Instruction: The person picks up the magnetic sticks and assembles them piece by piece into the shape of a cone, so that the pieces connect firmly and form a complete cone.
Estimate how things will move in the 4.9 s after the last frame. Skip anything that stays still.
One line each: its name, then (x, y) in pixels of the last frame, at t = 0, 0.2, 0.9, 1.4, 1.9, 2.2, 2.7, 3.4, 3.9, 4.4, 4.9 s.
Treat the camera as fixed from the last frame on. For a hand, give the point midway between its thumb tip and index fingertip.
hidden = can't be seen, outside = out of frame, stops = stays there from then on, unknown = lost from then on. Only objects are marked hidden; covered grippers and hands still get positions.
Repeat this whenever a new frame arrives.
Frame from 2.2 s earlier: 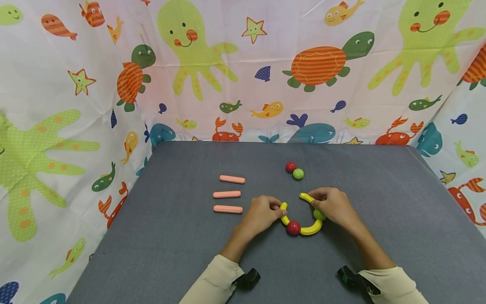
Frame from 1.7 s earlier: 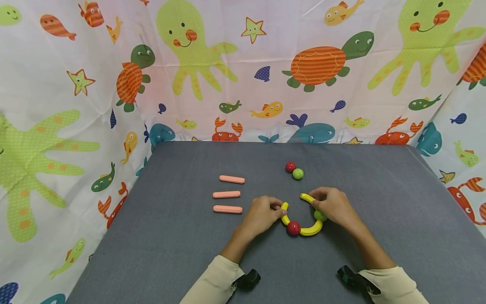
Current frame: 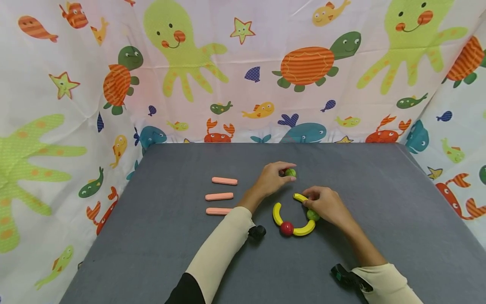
green magnetic ball: (291, 173) (290, 174) (288, 181) (285, 183) (285, 190) (285, 194) (285, 197) stops
left hand: (296, 172) (296, 173) (293, 181) (290, 182) (289, 188) (289, 193) (290, 195) (289, 196) (284, 201) stops

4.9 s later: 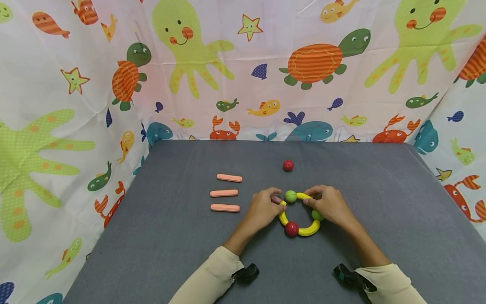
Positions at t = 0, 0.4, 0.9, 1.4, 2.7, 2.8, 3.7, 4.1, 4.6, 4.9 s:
green magnetic ball: (291, 197) (291, 196) (291, 196) (291, 196) (306, 194) (308, 195) (317, 200) (316, 204) (312, 207) (309, 209)
green magnetic ball: (317, 215) (318, 215) (317, 215) (317, 215) (300, 220) (298, 219) (294, 217) (288, 212) (282, 211) (278, 209)
red magnetic ball: (292, 229) (289, 226) (288, 226) (288, 226) (278, 197) (280, 195) (288, 189) stops
pink magnetic stick: (225, 208) (225, 208) (225, 208) (225, 208) (226, 208) (226, 208) (230, 196) (236, 188) (249, 186) (257, 182)
curved yellow magnetic stick: (282, 214) (282, 210) (282, 210) (281, 210) (292, 191) (295, 190) (304, 190) (307, 191) (305, 193) (303, 193)
curved yellow magnetic stick: (311, 231) (308, 229) (307, 229) (307, 229) (282, 213) (282, 211) (284, 204) (282, 198) (279, 196) (278, 194)
curved yellow magnetic stick: (305, 197) (306, 197) (305, 197) hidden (312, 210) (313, 211) (311, 216) (306, 217) (299, 217) (295, 218)
left hand: (285, 199) (286, 195) (286, 196) (276, 199) (229, 202) (228, 203) (233, 197) (239, 192) (253, 190) (260, 187)
right hand: (305, 198) (305, 197) (305, 197) (296, 191) (304, 191) (306, 192) (314, 199) (313, 202) (310, 206) (307, 207)

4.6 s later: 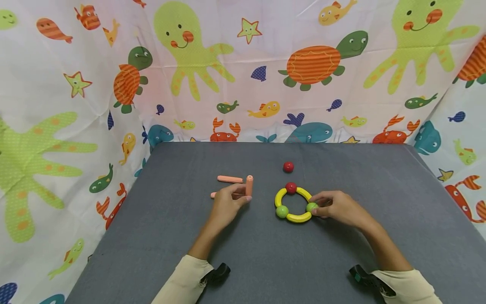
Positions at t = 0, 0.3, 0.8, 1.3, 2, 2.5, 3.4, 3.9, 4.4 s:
pink magnetic stick: (249, 187) (257, 183) (274, 176) (290, 174) (293, 176) stops
pink magnetic stick: (214, 195) (214, 195) (214, 195) (214, 195) (214, 195) (214, 195) (224, 194) stops
left hand: (253, 191) (260, 187) (278, 182) (293, 179) (293, 180) (274, 185) (224, 190) (223, 192) (225, 196)

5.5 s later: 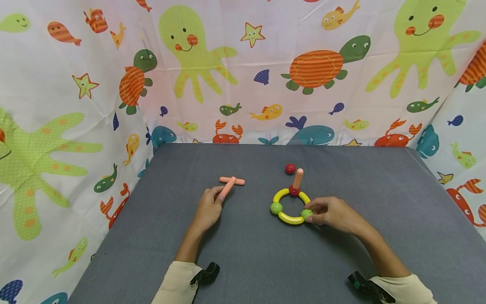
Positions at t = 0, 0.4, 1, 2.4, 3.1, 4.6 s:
green magnetic ball: (307, 215) (303, 216) (297, 217) (291, 217) (292, 218) (281, 213)
green magnetic ball: (276, 208) (274, 206) (270, 202) (270, 198) (267, 198) (280, 187)
red magnetic ball: (294, 192) (294, 192) (294, 192) (295, 193) (294, 192) (306, 201)
pink magnetic stick: (298, 179) (297, 179) (297, 180) (298, 180) (297, 180) (308, 190)
pink magnetic stick: (226, 189) (233, 187) (256, 190) (273, 187) (273, 187) (283, 177)
curved yellow magnetic stick: (305, 198) (305, 199) (303, 200) (301, 201) (301, 205) (298, 214)
curved yellow magnetic stick: (279, 194) (279, 193) (279, 191) (282, 189) (282, 189) (295, 189)
curved yellow magnetic stick: (290, 220) (287, 219) (280, 216) (275, 214) (274, 214) (273, 201)
left hand: (229, 190) (236, 191) (261, 195) (274, 191) (272, 195) (282, 184)
right hand: (306, 213) (304, 215) (298, 216) (294, 215) (299, 189) (308, 200)

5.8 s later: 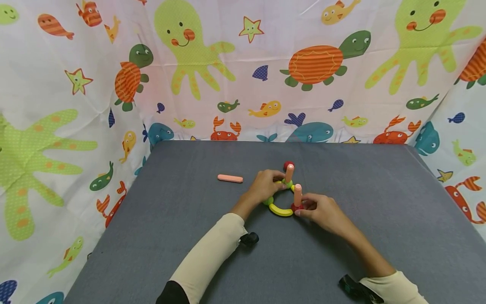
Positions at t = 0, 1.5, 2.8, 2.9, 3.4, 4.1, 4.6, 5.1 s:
pink magnetic stick: (230, 178) (231, 178) (235, 174) (238, 174) (254, 178) (269, 183) (272, 187) (272, 187)
left hand: (288, 181) (232, 174) (237, 178) (240, 179) (257, 184) (271, 189) (274, 191) (274, 192)

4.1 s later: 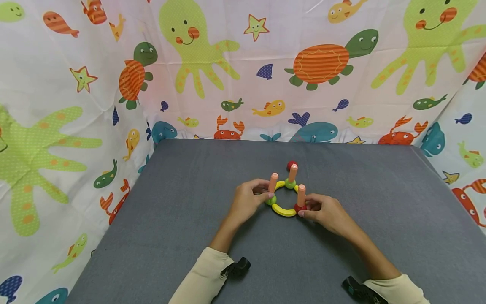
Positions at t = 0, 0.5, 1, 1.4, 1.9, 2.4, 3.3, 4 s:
right hand: (301, 207) (301, 207) (301, 207) (308, 197) (303, 171) (297, 161) (294, 164) (298, 167)

